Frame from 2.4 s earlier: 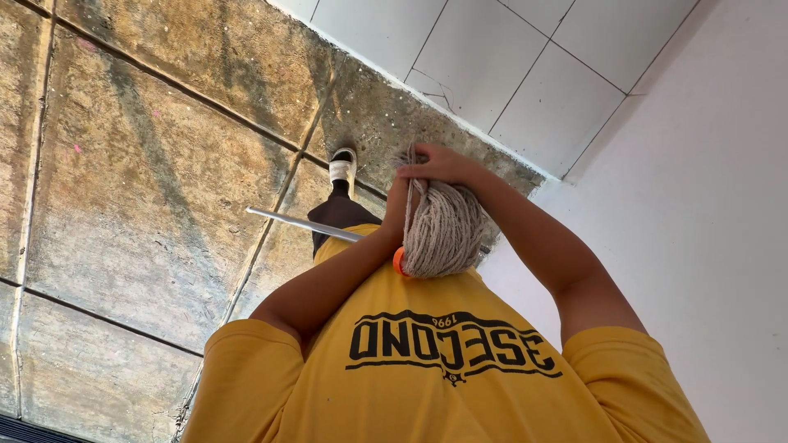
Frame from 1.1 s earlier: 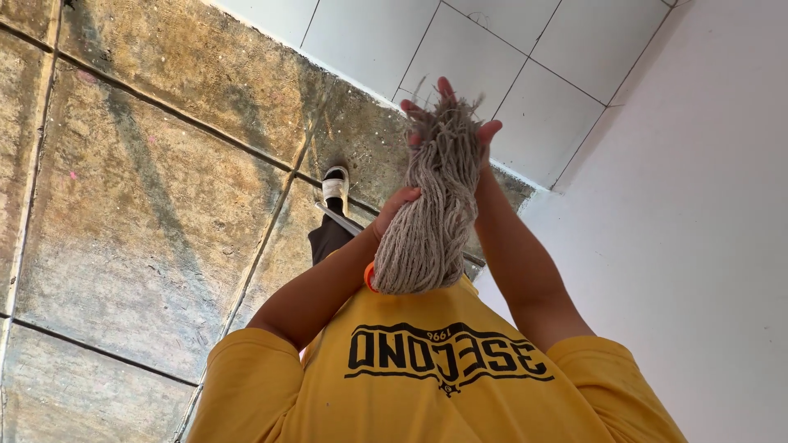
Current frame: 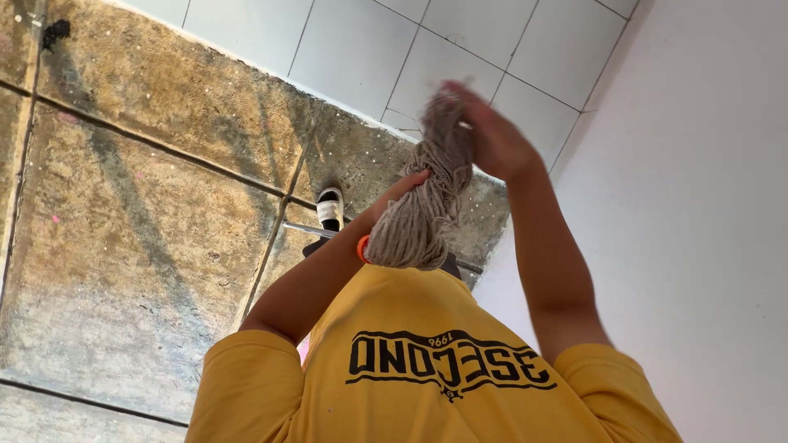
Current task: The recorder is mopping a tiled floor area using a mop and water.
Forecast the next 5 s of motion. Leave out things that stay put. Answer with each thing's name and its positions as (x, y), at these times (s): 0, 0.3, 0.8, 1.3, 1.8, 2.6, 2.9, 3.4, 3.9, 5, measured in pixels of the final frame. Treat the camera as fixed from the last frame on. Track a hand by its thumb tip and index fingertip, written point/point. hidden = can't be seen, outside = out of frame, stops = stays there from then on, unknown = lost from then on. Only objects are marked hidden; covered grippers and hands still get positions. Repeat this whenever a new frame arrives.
string mop with grey handle and orange clamp: (414, 215) (400, 208) (400, 216) (400, 231) (375, 220) (337, 224) (331, 233) (336, 248) (328, 234) (355, 251)
left hand: (425, 171)/(451, 182) (403, 156)/(431, 167) (401, 170)/(432, 179) (417, 189)/(418, 181) (377, 174)/(394, 178) (323, 200)/(352, 185) (317, 189)/(362, 187) (344, 216)/(353, 203) (323, 193)/(311, 175) (356, 223)/(376, 228)
right hand: (458, 94)/(437, 87) (448, 146)/(416, 143) (454, 147)/(437, 136) (383, 159)/(388, 156) (354, 145)/(364, 128) (393, 131)/(324, 100) (373, 172)/(368, 161) (304, 173)/(307, 173) (289, 175)/(290, 155) (427, 154)/(402, 151)

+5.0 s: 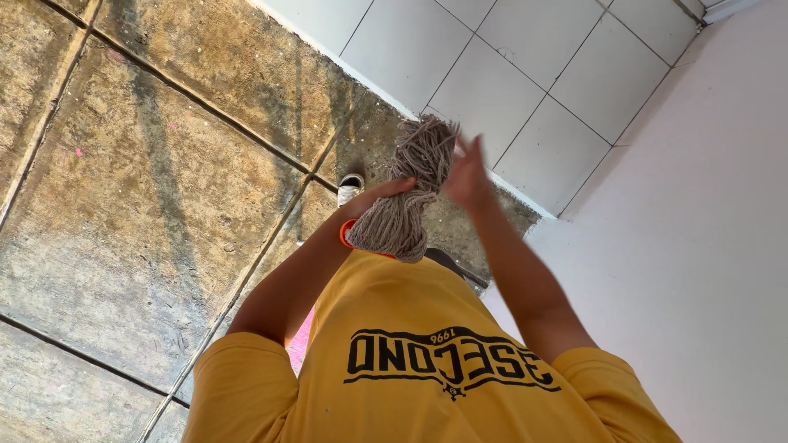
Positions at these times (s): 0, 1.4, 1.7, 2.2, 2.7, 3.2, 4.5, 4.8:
string mop with grey handle and orange clamp: (400, 209) (402, 220) (401, 207) (401, 216) (352, 214) (307, 203) (241, 6) (220, 6)
left hand: (410, 179)/(423, 192) (409, 175)/(411, 172) (402, 165)/(425, 176) (405, 173)/(428, 177) (339, 173)/(376, 173) (325, 170)/(337, 167) outside outside
right hand: (482, 134)/(454, 130) (382, 134)/(396, 124) (437, 138)/(420, 125) (455, 128)/(394, 119) (361, 159)/(367, 145) (269, 129)/(284, 121) (232, 84)/(235, 59) outside

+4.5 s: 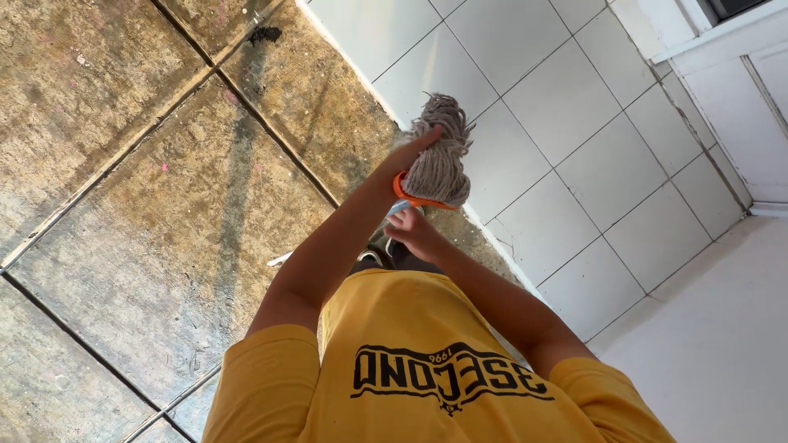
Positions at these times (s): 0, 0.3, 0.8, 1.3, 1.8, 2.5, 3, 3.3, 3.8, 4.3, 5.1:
string mop with grey handle and orange clamp: (425, 182) (396, 163) (319, 113) outside outside outside outside outside outside outside outside
left hand: (440, 128)/(454, 145) (387, 89)/(387, 87) (268, 157)/(247, 139) (258, 35)/(254, 46) outside outside outside outside outside outside outside
right hand: (389, 229)/(390, 201) (405, 147)/(399, 152) (399, 51)/(392, 65) outside/(317, 11) outside outside outside outside outside outside outside

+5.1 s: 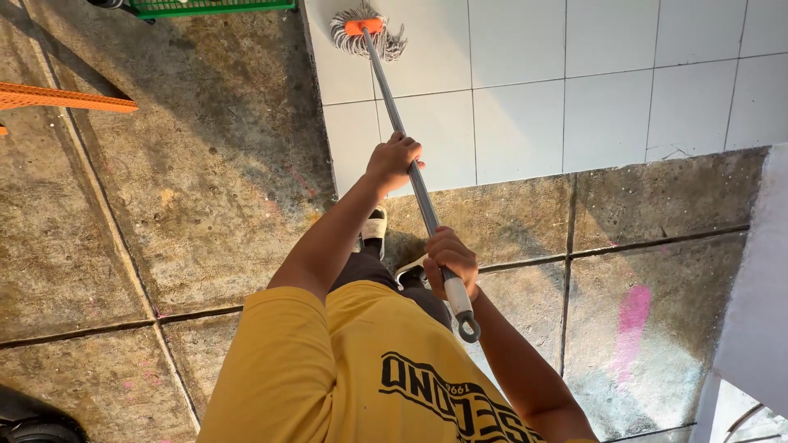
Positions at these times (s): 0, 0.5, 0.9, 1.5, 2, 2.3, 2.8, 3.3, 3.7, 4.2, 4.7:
string mop with grey handle and orange clamp: (396, 126) (381, 94) (372, 60) (368, 76) (378, 86) (372, 130) (357, 217) (361, 287) (364, 274) (371, 319) (378, 349)
left hand: (425, 166)/(414, 159) (384, 96)/(385, 83) (382, 54)/(371, 44) (377, 79)/(366, 60) (374, 80)/(377, 63) (383, 143)/(374, 130) (379, 234)/(367, 228) (387, 305)/(378, 302) (381, 280)/(374, 280) (398, 327)/(393, 328) (404, 359)/(402, 359)
right hand: (426, 256)/(437, 267) (402, 179)/(406, 187) (384, 118)/(390, 123) (381, 147)/(384, 154) (387, 144)/(391, 148) (382, 213)/(387, 219) (371, 377)/(375, 383) outside (365, 415)/(368, 425) outside outside

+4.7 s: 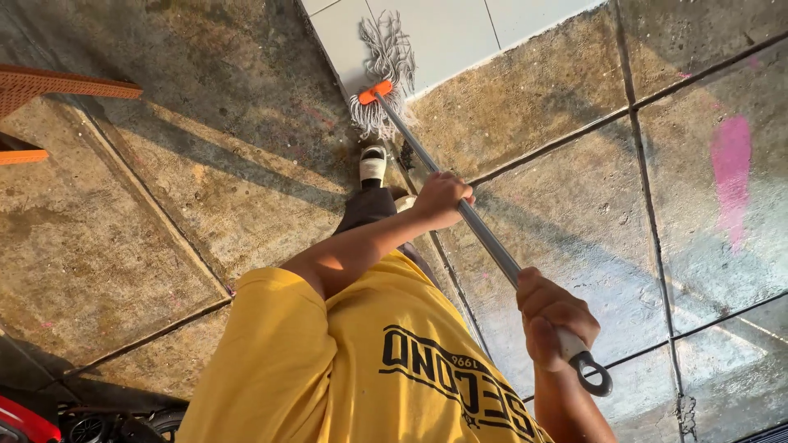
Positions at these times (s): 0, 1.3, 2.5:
string mop with grey handle and orange clamp: (433, 170) (386, 1) outside
left hand: (469, 203)/(467, 205) (420, 54)/(411, 47) outside
right hand: (534, 316)/(543, 328) (443, 120)/(449, 125) outside

